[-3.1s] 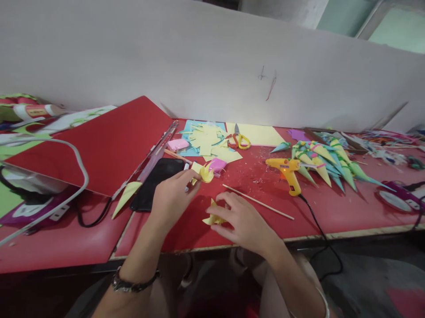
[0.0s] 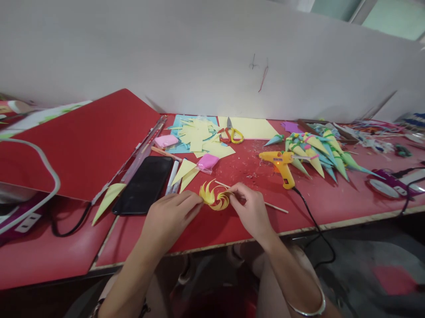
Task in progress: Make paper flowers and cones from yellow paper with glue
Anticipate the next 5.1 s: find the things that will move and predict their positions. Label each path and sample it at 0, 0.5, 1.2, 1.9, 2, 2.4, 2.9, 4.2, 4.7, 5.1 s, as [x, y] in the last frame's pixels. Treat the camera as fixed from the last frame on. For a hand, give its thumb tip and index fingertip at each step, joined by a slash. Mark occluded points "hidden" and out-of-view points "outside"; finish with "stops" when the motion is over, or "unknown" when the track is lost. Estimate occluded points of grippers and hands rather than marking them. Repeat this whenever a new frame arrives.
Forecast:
curled yellow paper petal piece: [208, 193] [208, 194] [207, 201] [206, 202] [205, 201] [208, 201] [208, 199] [211, 197] [210, 200] [210, 202]
curled yellow paper petal piece: [220, 201] [218, 201] [210, 211] [209, 211] [208, 210] [209, 210] [214, 199] [213, 203] [213, 206] [213, 208]
left hand: [197, 202]/[198, 207] [200, 205]/[202, 208] [203, 205]/[201, 209] [199, 205]/[197, 211] [200, 207]/[198, 210] [202, 205]/[200, 209] [199, 206]/[206, 208] [206, 203]/[205, 204] stops
right hand: [230, 195]/[226, 197] [225, 198]/[223, 200] [219, 202]/[216, 204] [218, 203]/[215, 207] [218, 204]/[213, 205] [215, 202]/[210, 204] [220, 202]/[215, 210] [222, 201]/[215, 202] stops

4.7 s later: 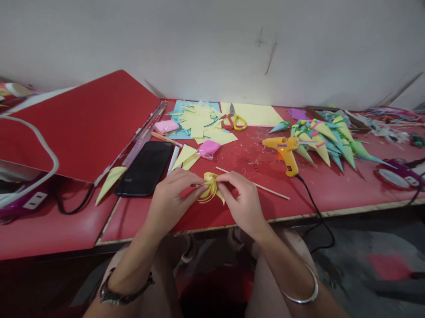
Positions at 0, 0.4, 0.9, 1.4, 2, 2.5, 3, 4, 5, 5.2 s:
curled yellow paper petal piece: [209, 184] [209, 186] [208, 185] [209, 184] [210, 186] [210, 186] [211, 186] [214, 180] stops
curled yellow paper petal piece: [212, 190] [212, 192] [210, 191] [211, 190] [213, 191] [213, 191] [214, 191] [216, 180] [219, 177] [218, 176]
left hand: [205, 185]/[204, 188] [205, 186]/[203, 191] [205, 186]/[198, 196] [208, 187]/[202, 190] [208, 187]/[203, 191] [210, 187]/[203, 192] [211, 186]/[203, 191] [208, 183]/[208, 184] [208, 188]/[214, 189] [206, 187]/[212, 189]

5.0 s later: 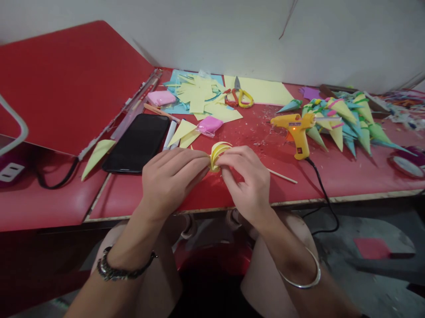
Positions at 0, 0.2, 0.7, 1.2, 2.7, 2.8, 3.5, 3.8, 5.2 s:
curled yellow paper petal piece: [216, 155] [215, 156] [215, 155] [213, 159] [211, 168] [211, 168] [210, 177] [203, 167] [204, 173]
curled yellow paper petal piece: [220, 153] [219, 152] [218, 152] [218, 156] [214, 168] [214, 168] [211, 178] [206, 167] [204, 173]
left hand: [206, 166]/[213, 167] [205, 165]/[212, 167] [208, 165]/[209, 168] [202, 158]/[209, 158] [219, 174]/[224, 151] [220, 174]/[225, 152] [214, 186]/[224, 149] [212, 174]/[209, 137] [222, 181]/[217, 148]
right hand: [227, 163]/[213, 168] [226, 162]/[214, 167] [227, 163]/[217, 165] [219, 171]/[223, 147] [216, 181]/[211, 154] [212, 182]/[209, 157] [220, 173]/[211, 165] [221, 168]/[215, 166] [196, 190]/[194, 162]

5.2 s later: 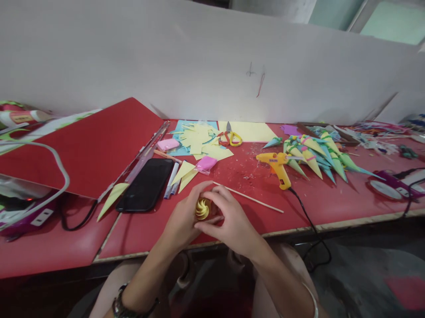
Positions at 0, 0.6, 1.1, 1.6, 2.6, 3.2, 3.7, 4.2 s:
curled yellow paper petal piece: [203, 208] [204, 215] [201, 220] [201, 220] [193, 203] [186, 193] [223, 164] [225, 169]
curled yellow paper petal piece: [203, 208] [204, 215] [201, 220] [201, 220] [193, 203] [186, 193] [223, 164] [225, 169]
left hand: [219, 215]/[214, 186] [222, 220]/[218, 189] [219, 225]/[217, 191] [214, 224]/[217, 194] [214, 207]/[217, 197] [205, 194]/[195, 197] [233, 169]/[225, 166] [231, 169]/[222, 164]
right hand: [196, 225]/[195, 200] [193, 231]/[196, 213] [192, 233]/[192, 219] [192, 233]/[190, 218] [210, 198]/[202, 190] [229, 184]/[225, 185] [241, 179]/[237, 180] [243, 178]/[240, 179]

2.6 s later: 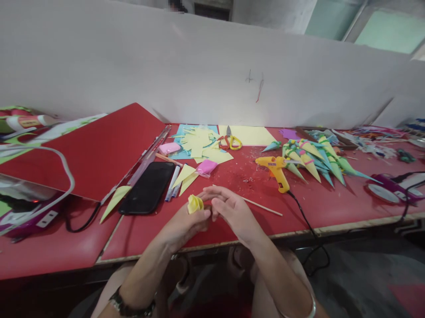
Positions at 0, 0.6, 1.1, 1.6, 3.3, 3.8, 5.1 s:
curled yellow paper petal piece: [195, 205] [187, 196] [223, 168] [225, 172] stops
curled yellow paper petal piece: [195, 205] [187, 196] [223, 168] [225, 172] stops
yellow paper cone: [116, 199] [116, 199] [116, 199] [116, 199] [119, 186] [204, 180] [206, 186]
left hand: [214, 209]/[217, 200] [205, 197]/[196, 200] [233, 173]/[225, 170] [231, 172]/[222, 167] [120, 192]/[123, 195] [199, 181]/[201, 184] [207, 187]/[205, 186]
right hand: [210, 201]/[203, 192] [229, 187]/[225, 188] [240, 182]/[236, 183] [242, 181]/[239, 183] [236, 186]/[232, 188] [232, 189]/[231, 171] unknown

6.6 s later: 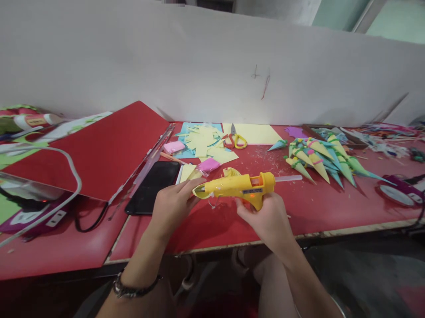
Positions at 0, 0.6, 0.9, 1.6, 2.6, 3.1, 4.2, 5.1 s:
yellow hot glue gun: [244, 187] [240, 191] [240, 191] [245, 191] [249, 189] [247, 189] [252, 187] [283, 172]
left hand: [200, 189]/[204, 183] [190, 186]/[197, 181] [188, 185]/[195, 181] [196, 187]/[196, 182] [200, 198]/[197, 202] [207, 198]/[206, 197] [199, 193]/[203, 186] [199, 191]/[194, 192]
right hand: [240, 200]/[242, 208] [249, 206]/[242, 206] [252, 206]/[239, 199] [246, 200]/[251, 187] [261, 200]/[253, 189] [249, 198]/[252, 187] [259, 198]/[255, 186] [276, 181]/[290, 172]

